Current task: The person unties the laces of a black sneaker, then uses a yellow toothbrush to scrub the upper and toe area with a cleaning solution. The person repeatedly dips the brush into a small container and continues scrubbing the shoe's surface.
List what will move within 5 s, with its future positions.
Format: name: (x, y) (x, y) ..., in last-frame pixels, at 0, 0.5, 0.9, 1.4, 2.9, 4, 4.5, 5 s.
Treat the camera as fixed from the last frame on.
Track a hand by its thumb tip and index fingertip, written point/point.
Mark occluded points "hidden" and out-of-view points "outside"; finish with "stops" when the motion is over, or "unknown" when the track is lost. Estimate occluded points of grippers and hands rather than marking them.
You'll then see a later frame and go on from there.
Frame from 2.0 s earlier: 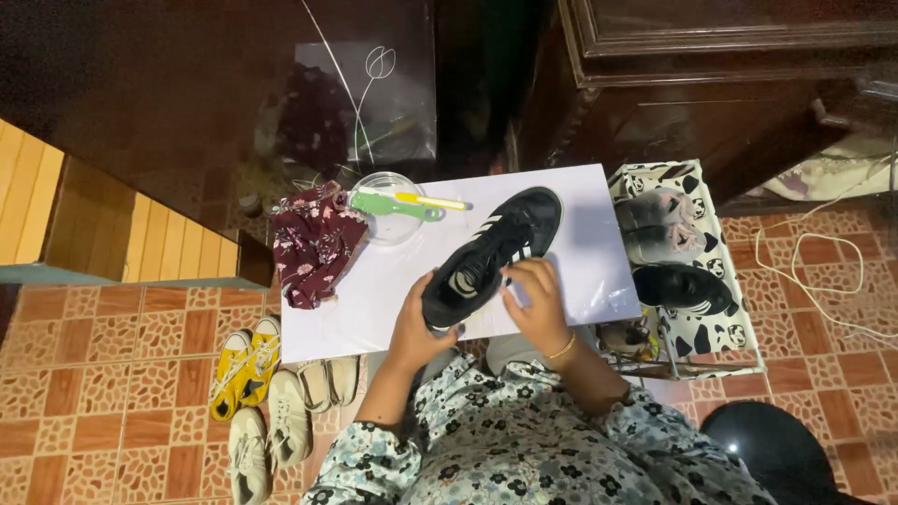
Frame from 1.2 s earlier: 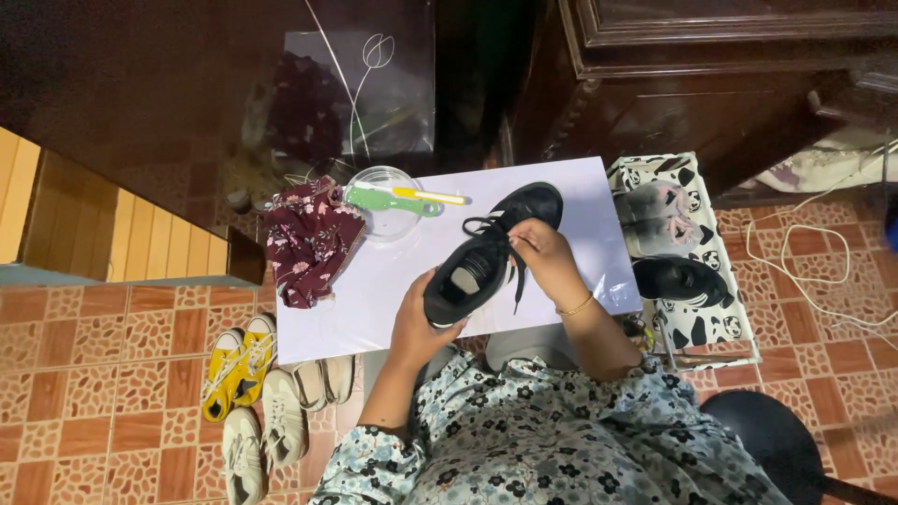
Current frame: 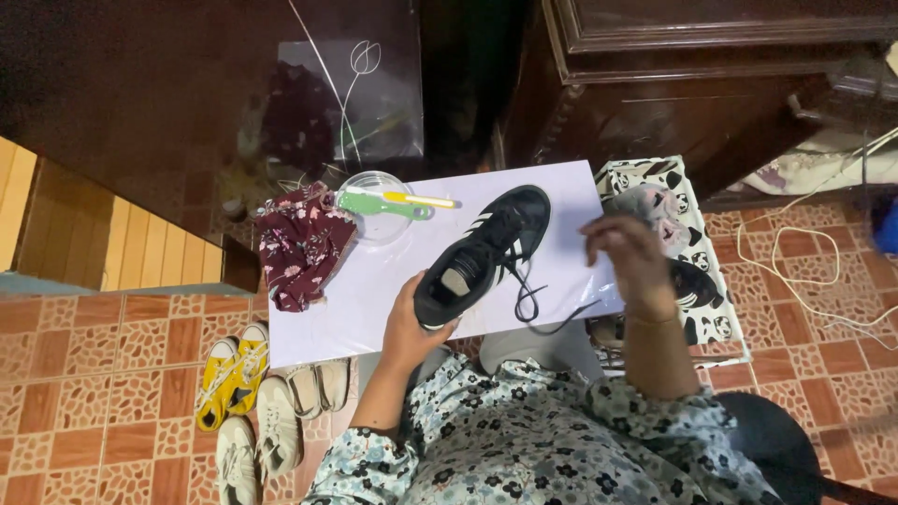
black sneaker with white stripes: (483, 254) (482, 253) (480, 253) (485, 262) (502, 275) stops
left hand: (458, 323)/(423, 273) (460, 321)/(424, 271) (456, 324)/(423, 273) (461, 333)/(430, 278) (471, 338)/(451, 284) stops
right hand: (610, 233)/(594, 227) (496, 270)/(497, 277) (741, 332)/(701, 332) (490, 280)/(499, 257) (517, 286)/(517, 276) (508, 269)/(512, 265) (530, 275)/(525, 271) (520, 290)/(518, 277)

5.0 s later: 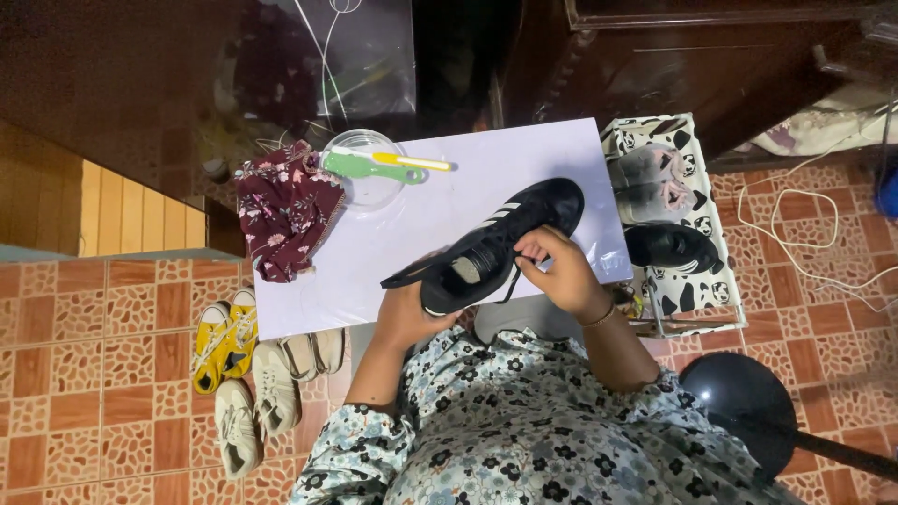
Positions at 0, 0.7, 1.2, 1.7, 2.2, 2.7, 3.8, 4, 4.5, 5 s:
black sneaker with white stripes: (500, 245) (496, 243) (493, 236) (496, 236) (499, 238) (500, 237) (501, 238) (498, 240) (517, 229) (521, 229)
left hand: (464, 312)/(445, 256) (463, 310)/(439, 259) (461, 306)/(442, 254) (461, 305)/(441, 249) (459, 311)/(439, 252) (460, 310)/(442, 251) (463, 308)/(441, 251) (456, 303)/(427, 250) (511, 243)/(502, 233) (504, 228)/(499, 231)
right hand: (519, 260)/(516, 246) (508, 233)/(513, 235) (514, 210)/(509, 205) (536, 199)/(521, 200) (563, 206)/(531, 201) (597, 166)/(541, 177) (583, 145)/(544, 147) (559, 200)/(551, 172) (524, 240)/(542, 185) (516, 233)/(508, 227)

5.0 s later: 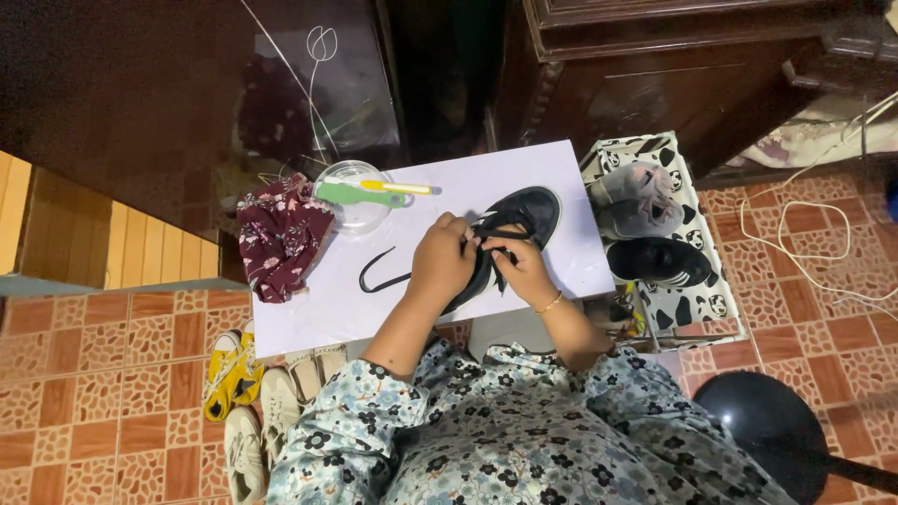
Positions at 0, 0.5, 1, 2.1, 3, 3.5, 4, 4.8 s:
left hand: (474, 242)/(470, 245) (421, 199)/(418, 206) (473, 263)/(475, 251) (465, 256)/(479, 246) (466, 255)/(473, 244) (468, 251)/(466, 244) (420, 231)/(411, 239) (450, 249)/(439, 246)

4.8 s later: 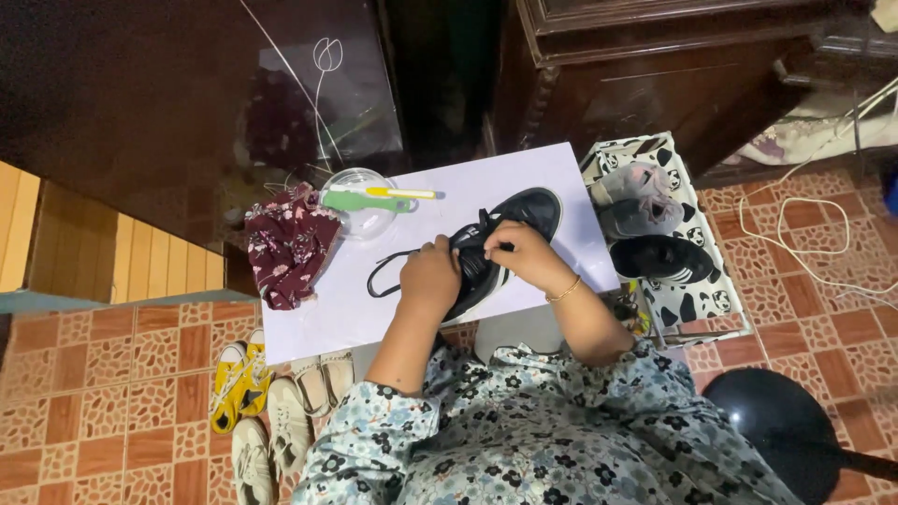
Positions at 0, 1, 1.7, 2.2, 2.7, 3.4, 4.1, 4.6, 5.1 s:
left hand: (455, 253)/(444, 250) (448, 258)/(440, 257) (446, 261)/(439, 260) (449, 259)/(440, 259) (450, 258)/(441, 258) (448, 260)/(440, 260) (466, 252)/(459, 237) (465, 242)/(459, 228) (463, 301)/(440, 256)
right hand: (490, 255)/(486, 255) (521, 261)/(533, 276) (499, 263)/(504, 270) (588, 261)/(583, 259) (476, 251)/(483, 248) (558, 297)/(572, 304) (482, 253)/(485, 253) (511, 252)/(514, 252) (602, 261)/(610, 238)

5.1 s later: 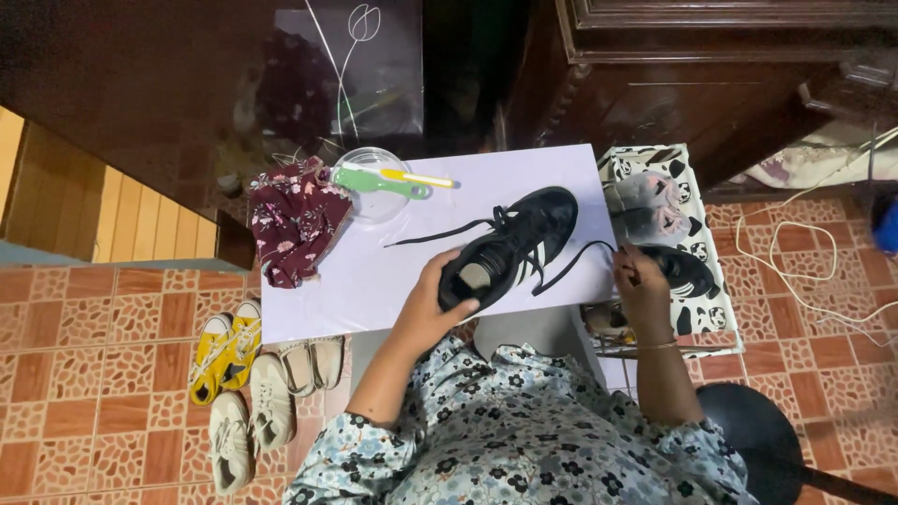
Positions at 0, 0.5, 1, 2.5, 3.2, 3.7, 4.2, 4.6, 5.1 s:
black sneaker with white stripes: (507, 250) (492, 254) (473, 243) stops
yellow and white toothbrush: (403, 177) (403, 177) (403, 177) (419, 173) (413, 176) (413, 166) (418, 174) (418, 170) (426, 171)
left hand: (479, 299)/(458, 250) (473, 314)/(443, 264) (453, 295)/(420, 244) stops
right hand: (614, 270)/(624, 248) (487, 280)/(473, 249) (444, 193)/(435, 173) (454, 181)/(448, 173) (445, 185)/(442, 178) (446, 180)/(444, 176) (447, 182)/(448, 178) (448, 181)/(447, 177) (456, 181)/(451, 179)

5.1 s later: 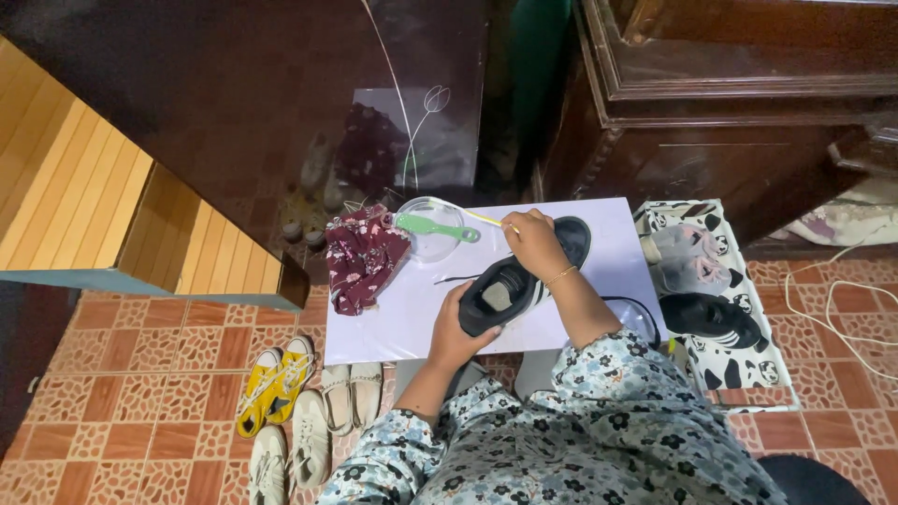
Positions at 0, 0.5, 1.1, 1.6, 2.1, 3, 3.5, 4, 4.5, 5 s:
yellow and white toothbrush: (480, 217) (481, 217) (612, 253) (599, 258) (599, 253) (598, 237) (603, 245) (606, 253) stops
right hand: (506, 227)/(501, 226) (508, 230)/(504, 225) (626, 296)/(629, 273) (615, 282)/(611, 266) (617, 275)/(613, 261) (611, 253)/(604, 240) (620, 260)/(612, 244) (623, 268)/(621, 256) (619, 278)/(615, 262) (616, 283)/(613, 264)

